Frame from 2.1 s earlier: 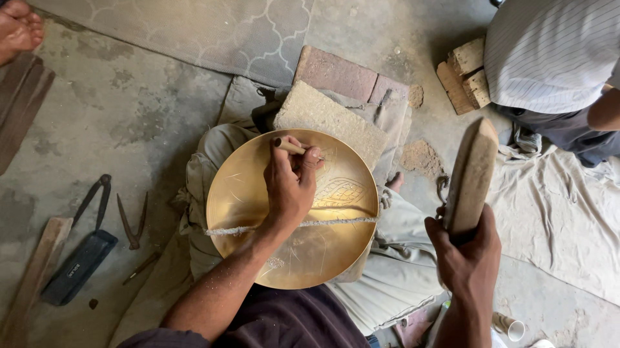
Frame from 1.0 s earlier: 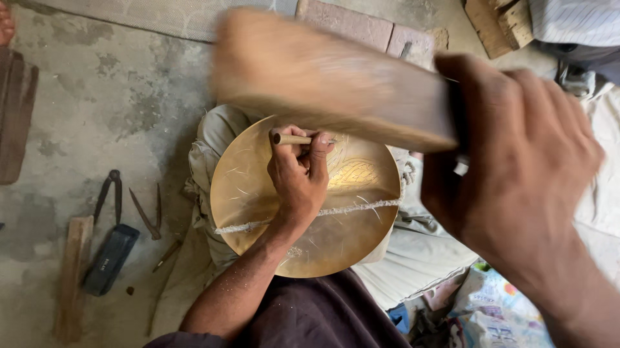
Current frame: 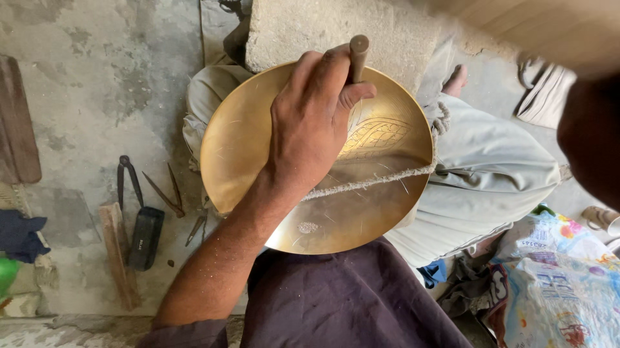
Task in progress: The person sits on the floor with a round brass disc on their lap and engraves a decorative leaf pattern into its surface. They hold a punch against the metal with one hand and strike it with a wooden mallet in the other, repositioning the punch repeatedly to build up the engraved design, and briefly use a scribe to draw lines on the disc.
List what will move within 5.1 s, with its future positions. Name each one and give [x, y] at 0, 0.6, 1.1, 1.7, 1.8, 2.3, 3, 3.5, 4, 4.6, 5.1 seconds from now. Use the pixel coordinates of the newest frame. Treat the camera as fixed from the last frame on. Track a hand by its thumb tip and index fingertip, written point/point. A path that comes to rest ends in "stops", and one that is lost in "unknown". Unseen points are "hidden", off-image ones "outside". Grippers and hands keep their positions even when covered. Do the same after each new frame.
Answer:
metal engraving punch: [356, 66] [430, 94] [430, 137] [443, 98] [444, 99] [430, 72] [348, 48] [344, 49] [317, 31] [405, 65] [337, 54]
wooden mallet stick: [542, 29] [510, 118] [524, 213] [535, 180] [525, 198] [558, 133] [577, 20] [537, 17] [562, 100] [600, 115] [457, 15]
left hand: [373, 84]/[352, 54] [383, 93]/[399, 90] [395, 109]/[398, 111] [404, 75]/[439, 73] [405, 76]/[445, 74] [377, 72]/[408, 62] [363, 71]/[343, 35] [359, 64]/[337, 38] [341, 55]/[322, 22] [352, 66]/[396, 50] [348, 68]/[336, 26]
right hand: [552, 90]/[577, 60] [506, 163]/[541, 141] [457, 197]/[500, 188] [482, 200]/[537, 184] [484, 192]/[545, 176] [519, 165]/[546, 133] [553, 102]/[556, 76] outside [545, 154]/[602, 113] [530, 139]/[583, 98] [554, 63]/[550, 8]

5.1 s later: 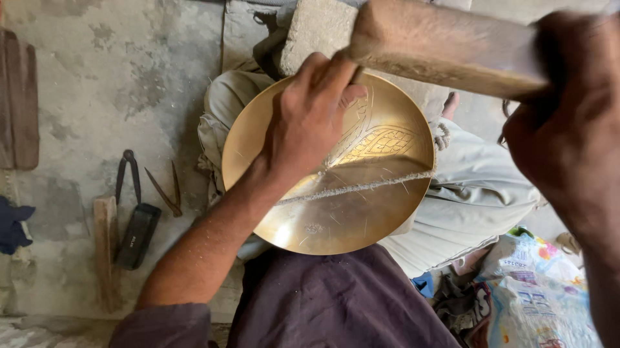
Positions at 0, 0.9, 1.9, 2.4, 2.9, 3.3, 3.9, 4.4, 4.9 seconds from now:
metal engraving punch: [356, 74] [319, 92] [374, 89] [382, 95] [334, 88] [288, 95] [361, 90] [400, 95] [373, 83]
wooden mallet stick: [460, 53] [371, 36] [559, 69] [524, 110] [510, 147] [537, 196] [535, 182] [560, 111] [483, 48]
left hand: [365, 87]/[359, 51] [344, 95]/[324, 98] [360, 102]/[382, 78] [353, 102]/[385, 87] [349, 98]/[331, 82] [311, 100]/[298, 85] [373, 107]/[372, 72] [378, 112]/[402, 72] [371, 99]/[370, 66]
right hand: [536, 99]/[534, 56] [479, 74]/[460, 31] [527, 109]/[566, 76] [510, 142]/[528, 116] [468, 185]/[496, 171] [494, 205]/[528, 194] [494, 189]/[530, 172] [503, 135]/[538, 98] [508, 83]/[528, 29]

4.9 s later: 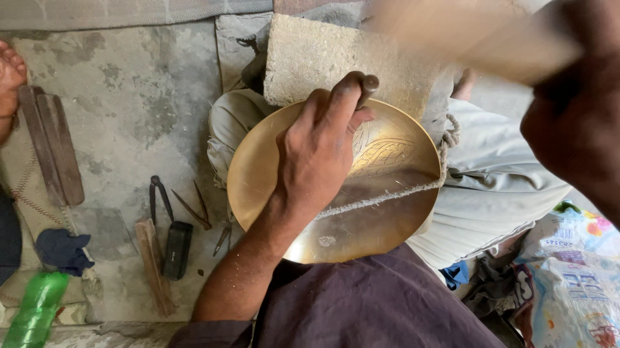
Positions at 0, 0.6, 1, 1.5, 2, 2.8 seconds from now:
metal engraving punch: [366, 92] [322, 120] [341, 107] [353, 101] [393, 112] [415, 127]
wooden mallet stick: [484, 39] [422, 72] [445, 63] [486, 38] [520, 89] [554, 142]
left hand: [367, 107]/[360, 77] [350, 113]/[328, 105] [358, 114]/[339, 97] [368, 116]/[350, 93] [375, 124]/[393, 102] [377, 122]/[409, 115]
right hand: [519, 73]/[536, 13] [533, 80]/[500, 25] [555, 73]/[522, 21] [568, 81]/[590, 6] [532, 128]/[532, 108] [493, 170]/[513, 153]

